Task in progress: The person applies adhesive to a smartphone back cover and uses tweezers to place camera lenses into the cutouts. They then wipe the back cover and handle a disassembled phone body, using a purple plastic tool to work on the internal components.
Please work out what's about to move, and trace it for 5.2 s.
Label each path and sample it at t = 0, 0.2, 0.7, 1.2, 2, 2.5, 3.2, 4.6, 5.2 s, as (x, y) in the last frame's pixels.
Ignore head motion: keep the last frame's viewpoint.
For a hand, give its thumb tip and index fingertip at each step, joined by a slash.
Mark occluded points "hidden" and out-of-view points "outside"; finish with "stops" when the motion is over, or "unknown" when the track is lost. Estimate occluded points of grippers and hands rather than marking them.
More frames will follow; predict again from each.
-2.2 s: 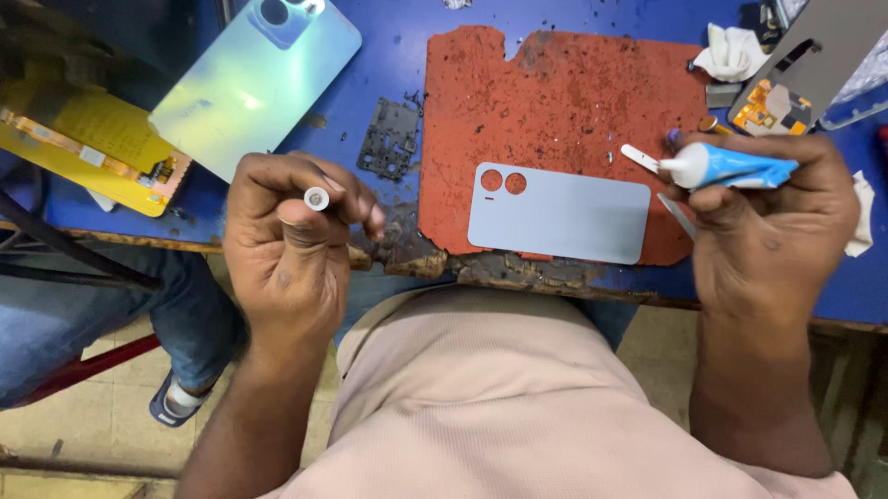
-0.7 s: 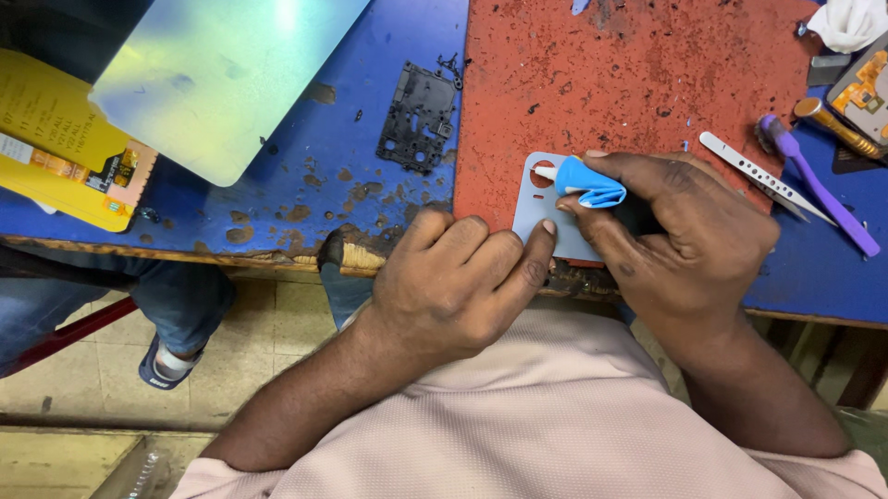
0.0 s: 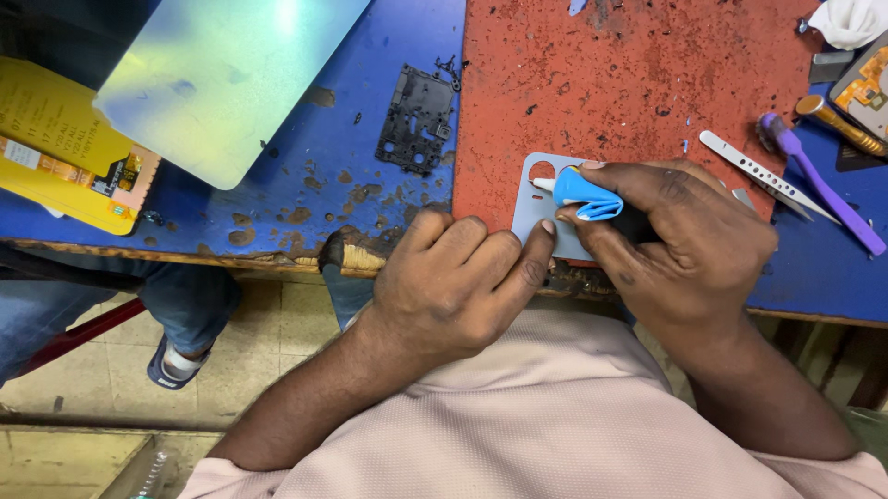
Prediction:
blue glue tube: (584, 194) (584, 197) (587, 204) (594, 206) (606, 198) (613, 189) (605, 179) (608, 192) (607, 208)
right hand: (571, 205)/(600, 172) (574, 208)/(597, 175) (576, 217)/(601, 180) (581, 217)/(611, 183) (593, 207)/(622, 176) (602, 197)/(627, 163) (593, 190)/(622, 159) (597, 204)/(625, 168) (602, 222)/(623, 185)

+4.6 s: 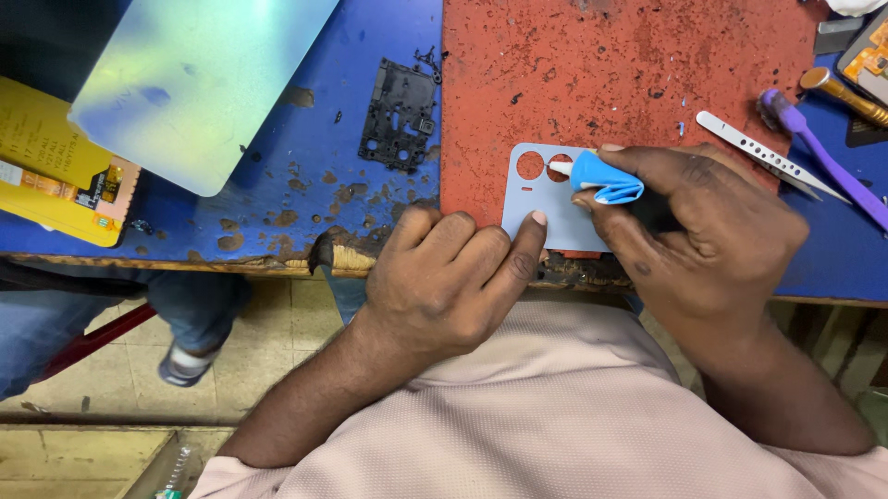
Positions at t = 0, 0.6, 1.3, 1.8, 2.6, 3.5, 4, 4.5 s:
blue glue tube: (602, 177) (602, 194) (615, 199) (626, 198) (633, 173) (606, 174) (614, 170) (629, 175)
right hand: (593, 190)/(618, 151) (600, 209)/(617, 169) (608, 210)/(629, 172) (615, 208)/(642, 175) (620, 184)/(649, 156) (596, 186)/(623, 154) (597, 181)/(628, 150) (617, 184)/(645, 157)

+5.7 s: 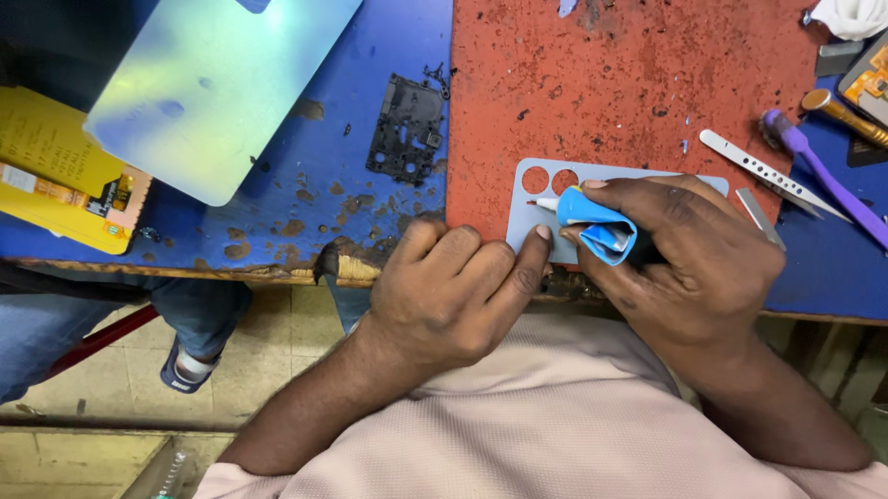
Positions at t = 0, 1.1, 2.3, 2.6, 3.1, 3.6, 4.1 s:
blue glue tube: (595, 222) (598, 227) (718, 210) (859, 209) (699, 227) (666, 225) (662, 242)
small white glue cap: hidden hidden hidden hidden (487, 255) (516, 268) (517, 277)
left hand: (519, 270)/(543, 226) (519, 271)/(542, 224) (518, 259)/(545, 218) (409, 255)/(446, 206) (501, 275)/(516, 213) (526, 295)/(513, 262) (532, 301)/(520, 275)
right hand: (575, 223)/(598, 186) (574, 234)/(601, 188) (662, 216)/(711, 183) (801, 227)/(834, 185) (668, 262)/(680, 198) (646, 256)/(639, 191) (642, 273)/(635, 200)

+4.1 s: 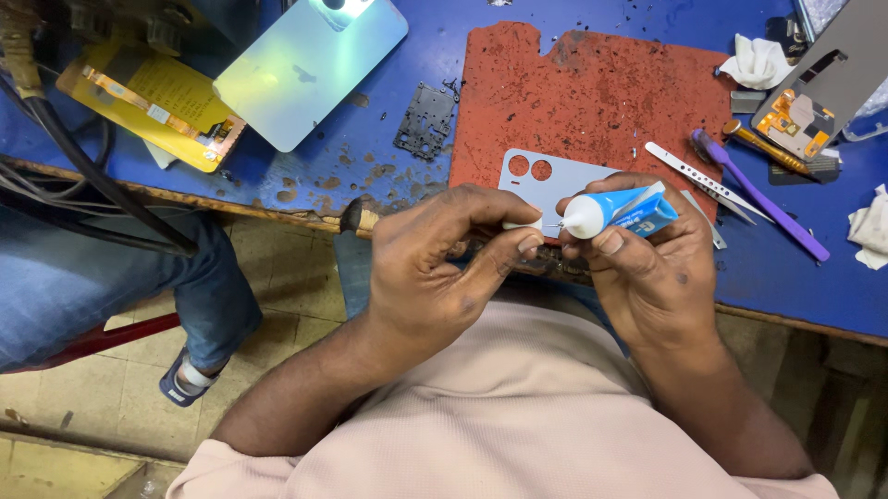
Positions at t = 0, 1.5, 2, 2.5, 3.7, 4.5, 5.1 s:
blue glue tube: (619, 212) (130, 86) (116, 70) (102, 55) stops
small white glue cap: (523, 225) (196, 85) (186, 70) (177, 55) stops
metal tweezers: (706, 182) (706, 182) (711, 181) (871, 58) hidden (685, 207) (681, 196)
left hand: (534, 235)/(526, 213) (132, 156)/(105, 101) (191, 188)/(195, 159) (445, 170)/(468, 151) (453, 152)/(462, 130) (528, 186)/(538, 159) (522, 197)/(520, 185)
right hand: (608, 232)/(600, 190) (778, 217)/(801, 205) (771, 191)/(780, 168) (851, 78)/(845, 68) unknown

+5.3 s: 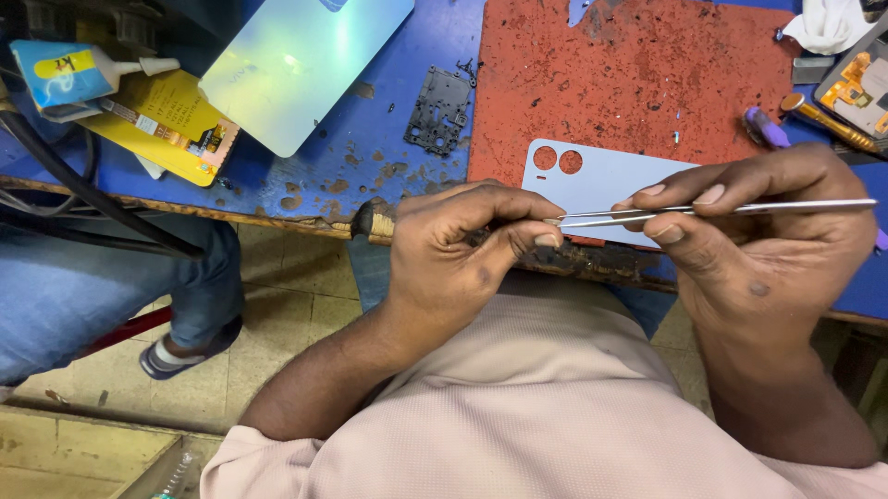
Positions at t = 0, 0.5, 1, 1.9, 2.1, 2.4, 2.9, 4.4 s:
metal tweezers: (721, 211) (684, 180) (704, 192) (701, 200) (703, 161) (711, 146) (664, 187) (658, 189)
tiny white flash lens: (552, 222) (560, 220) (553, 217) (555, 217) (600, 192) (612, 174) (550, 176) (547, 169)
left hand: (550, 226)/(551, 211) (556, 232)/(555, 208) (550, 223)/(551, 204) (548, 222)/(547, 201) (525, 205)/(527, 187) (510, 216)/(521, 204) (542, 244)/(541, 210) (547, 246)/(541, 206)
right hand: (663, 218)/(719, 205) (662, 181)/(693, 181) (670, 195)/(719, 188) (664, 203)/(714, 198) (694, 164)/(723, 167) (705, 148)/(733, 150) (623, 181)/(659, 178) (618, 183)/(661, 171)

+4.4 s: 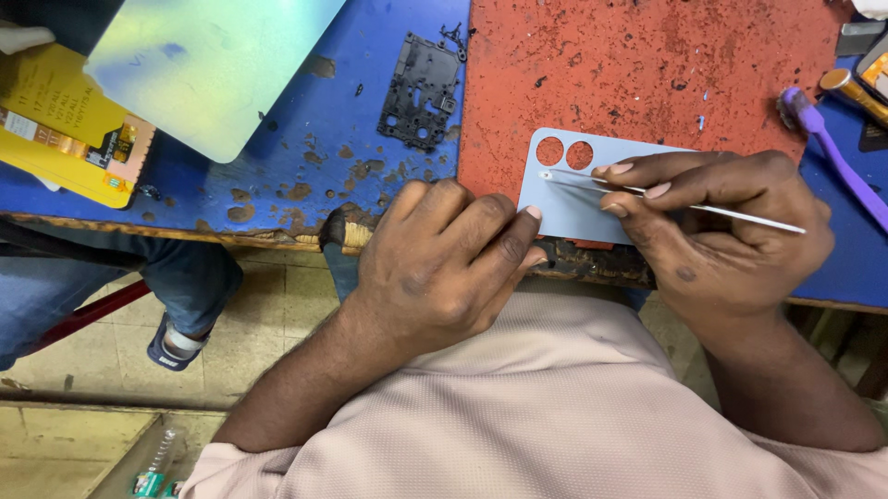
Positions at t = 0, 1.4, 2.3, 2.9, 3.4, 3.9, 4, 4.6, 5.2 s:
metal tweezers: (677, 202) hidden outside (728, 324) (621, 310) (726, 303) (744, 285) (716, 248) (674, 205)
dual camera lens piece: hidden hidden outside outside (767, 280) (653, 342) (671, 330) (661, 276) (591, 164)
left hand: (541, 260)/(535, 214) (522, 265)/(527, 229) (404, 296)/(423, 290) (368, 256)/(355, 231) outside/(662, 369) unknown
right hand: (627, 187)/(681, 179) outside outside outside/(844, 222) (541, 366)/(526, 319) (660, 382)/(611, 340) (708, 359)/(634, 325) (699, 306)/(628, 282) (598, 185)/(621, 143)

